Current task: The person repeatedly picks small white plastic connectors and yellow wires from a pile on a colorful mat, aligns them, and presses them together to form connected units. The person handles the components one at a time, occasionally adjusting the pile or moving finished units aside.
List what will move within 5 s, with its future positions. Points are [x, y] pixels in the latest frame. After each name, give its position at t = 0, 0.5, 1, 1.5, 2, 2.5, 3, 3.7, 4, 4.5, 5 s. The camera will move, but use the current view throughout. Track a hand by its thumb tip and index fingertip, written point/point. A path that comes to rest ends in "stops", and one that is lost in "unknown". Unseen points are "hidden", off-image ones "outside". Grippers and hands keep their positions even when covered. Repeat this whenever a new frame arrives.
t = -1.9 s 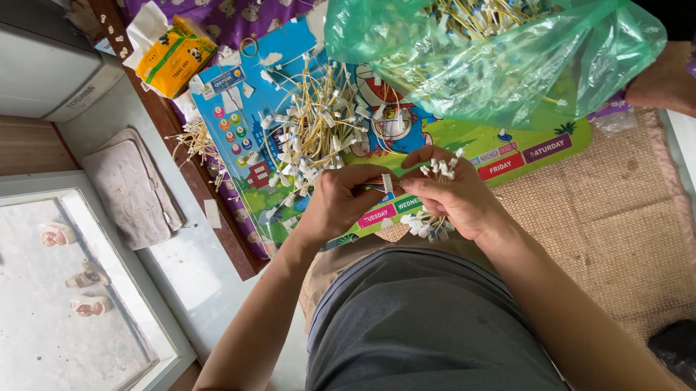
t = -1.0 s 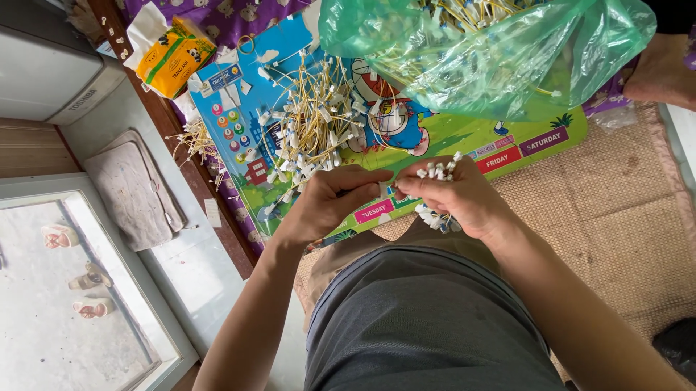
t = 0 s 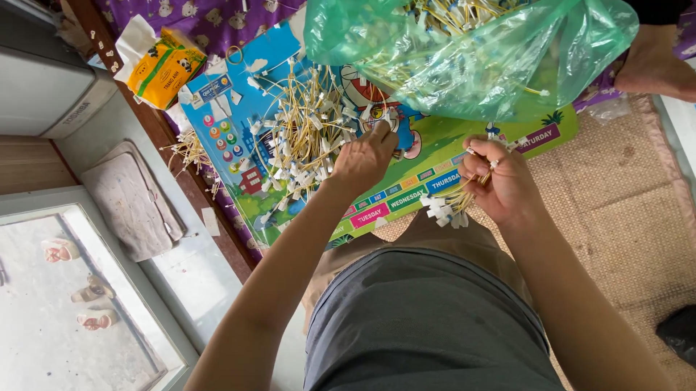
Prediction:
bundle of yellow wires with white connectors: [468, 186] [453, 173] [447, 179] [458, 188] [424, 195] [428, 184] [429, 174] [424, 166] [412, 171] [445, 135] [425, 156]
white connector with short multicolored wires: [385, 118] [373, 113] [389, 159] [408, 146] [389, 165] [384, 163] [380, 178] [373, 166] [372, 160] [279, 117] [356, 175]
left hand: [383, 145]/[390, 147] [363, 112]/[374, 101] [391, 168]/[401, 169] [407, 151]/[407, 146] [390, 168]/[396, 156] [385, 172]/[387, 157] [376, 171]/[383, 161] [379, 164]/[386, 151] [388, 172]/[386, 142] [283, 126]/[281, 120] [352, 173]/[355, 167]
right hand: [475, 144]/[466, 145] [496, 106]/[438, 111] [411, 168]/[409, 169] [433, 164]/[431, 169] [408, 166]/[398, 167] [405, 165]/[394, 159] [388, 165]/[389, 180] [383, 155]/[377, 162] [396, 141]/[386, 144] [447, 91]/[435, 112] [393, 133]/[387, 135]

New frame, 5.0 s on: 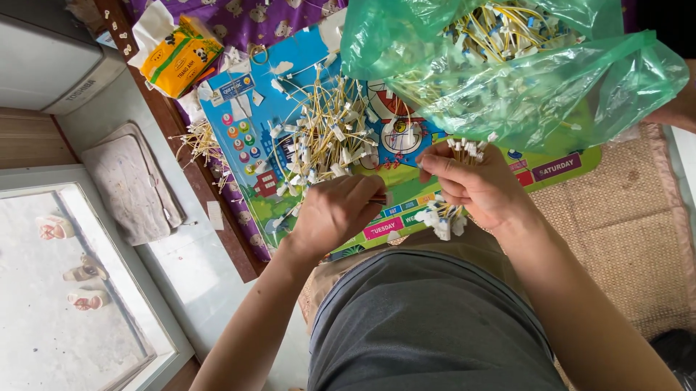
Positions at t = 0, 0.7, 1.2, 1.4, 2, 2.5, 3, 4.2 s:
bundle of yellow wires with white connectors: [455, 187] [465, 205] [434, 214] [437, 214] [441, 218] [447, 217] [452, 224] [445, 216]
white connector with short multicolored wires: [382, 199] [407, 159] [406, 184] [416, 193] [406, 192] [401, 194] [402, 211] [405, 194]
left hand: [378, 196]/[381, 191] [408, 164]/[408, 158] [408, 186]/[413, 177] [413, 192]/[419, 182] [421, 203]/[422, 192] [403, 198]/[405, 186] [397, 208]/[403, 199] [414, 198]/[411, 194]
right hand: [424, 162]/[417, 162] [438, 185]/[435, 191] [422, 177]/[413, 182] [428, 180]/[417, 182] [427, 192]/[418, 190] [422, 195]/[413, 188] [420, 202]/[414, 201] [418, 186]/[413, 193]

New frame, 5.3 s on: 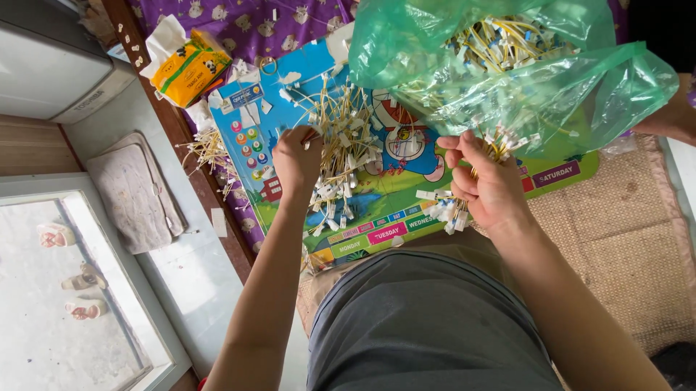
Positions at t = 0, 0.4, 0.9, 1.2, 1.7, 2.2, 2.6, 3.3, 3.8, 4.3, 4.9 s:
bundle of yellow wires with white connectors: [472, 182] [449, 186] [451, 202] [445, 201] [444, 198] [448, 203] [447, 204] [445, 194] [461, 184] [449, 187] [460, 207]
white connector with short multicolored wires: [312, 138] [375, 179] [369, 175] [372, 174] [402, 188] [392, 200] [401, 206] [382, 163] [323, 129] [366, 183] [382, 168]
left hand: [317, 137]/[317, 134] [368, 185]/[387, 172] [353, 185]/[364, 184] [363, 184]/[369, 178] [402, 189]/[410, 176] [398, 195]/[404, 185] [400, 197]/[411, 186] [388, 178]/[390, 163] [320, 129]/[327, 121] [365, 177]/[376, 168] [379, 171]/[379, 179]
right hand: [466, 136]/[442, 139] [411, 168]/[408, 162] [422, 200]/[421, 198] [415, 196]/[412, 194] [412, 186]/[415, 190] [410, 187]/[408, 193] [415, 191]/[413, 197] [415, 180]/[422, 185] [445, 155]/[438, 163] [427, 153]/[406, 148] [431, 195]/[422, 196]

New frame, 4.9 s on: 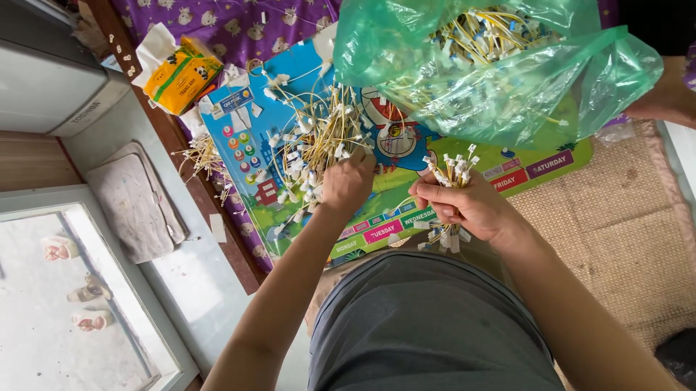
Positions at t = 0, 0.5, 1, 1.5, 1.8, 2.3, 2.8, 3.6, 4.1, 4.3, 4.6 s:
bundle of yellow wires with white connectors: [450, 200] [434, 195] [432, 191] [440, 194] [439, 194] [441, 193] [445, 189] [441, 195] [434, 203] stops
white connector with short multicolored wires: [373, 165] [382, 164] [387, 176] [389, 183] [390, 187] [380, 186] [365, 163] [381, 168] [394, 193] [400, 201] [395, 199]
left hand: [370, 168]/[371, 177] [384, 173]/[384, 171] [391, 179]/[398, 168] [388, 182]/[397, 171] [387, 182]/[399, 172] [379, 190]/[395, 173] [379, 186]/[380, 159] [378, 176]/[376, 171] [390, 189]/[392, 181] [395, 188]/[399, 180] [394, 187]/[399, 179]
right hand: [420, 190]/[412, 191] [399, 179]/[398, 181] [402, 179]/[403, 181] [402, 180]/[399, 182] [402, 179]/[401, 185] [404, 180]/[403, 186] [410, 174]/[408, 180] [411, 181]/[407, 184] [405, 185]/[403, 188] [406, 182]/[402, 184] [404, 180]/[401, 182]

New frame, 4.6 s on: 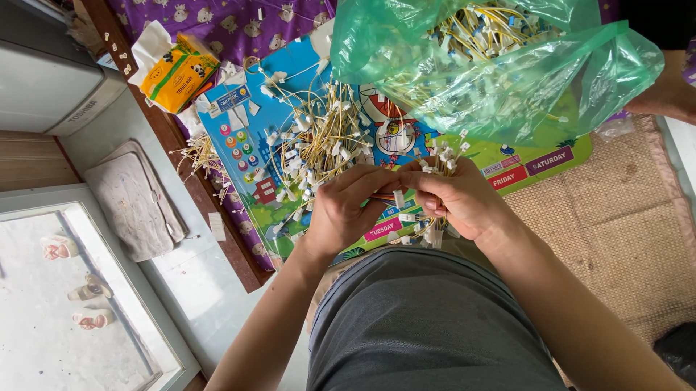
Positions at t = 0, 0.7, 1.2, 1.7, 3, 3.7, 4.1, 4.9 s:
bundle of yellow wires with white connectors: [437, 199] [434, 196] [437, 194] [443, 181] [425, 170] [442, 193] [445, 200] [446, 199]
white connector with short multicolored wires: [395, 199] [390, 198] [389, 189] [305, 115] [295, 160] [362, 193] [386, 157] [383, 127]
left hand: [394, 186]/[398, 179] [387, 183]/[395, 175] [403, 187]/[410, 173] [307, 114]/[305, 110] [300, 171]/[296, 180] [367, 195]/[369, 199] [374, 166]/[374, 169] [379, 145]/[384, 148]
right hand: [404, 179]/[400, 181] [398, 180]/[399, 184] [399, 183]/[398, 190] [425, 162]/[428, 170] [392, 151]/[385, 142] [413, 185]/[410, 184] [417, 198]/[416, 191] [415, 185]/[414, 182]

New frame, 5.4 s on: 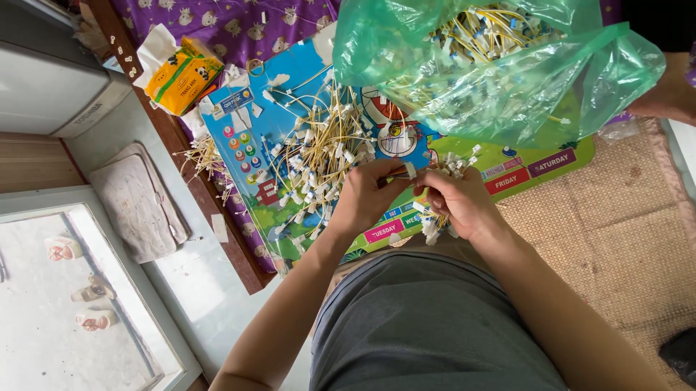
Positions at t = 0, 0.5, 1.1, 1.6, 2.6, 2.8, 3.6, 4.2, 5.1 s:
bundle of yellow wires with white connectors: [443, 198] [450, 193] [443, 201] [440, 195] [446, 174] [436, 186] [447, 178] [438, 199] [446, 202]
white connector with short multicolored wires: [407, 171] [403, 174] [401, 185] [399, 188] [334, 155] [374, 196] [385, 157] [397, 173] [394, 185]
left hand: [410, 179]/[413, 174] [407, 184]/[409, 172] [399, 187]/[411, 173] [403, 188]/[409, 174] [334, 164]/[340, 160] [376, 199]/[379, 199] [372, 161]/[377, 163] [391, 177]/[396, 174] [393, 196]/[397, 184]
right hand: [414, 175]/[417, 185] [419, 180]/[421, 170] [414, 182]/[411, 187] [413, 187]/[410, 189] [423, 145]/[425, 151] [404, 168]/[401, 174] [416, 174]/[415, 164] [402, 183]/[420, 197] [407, 198]/[405, 185]

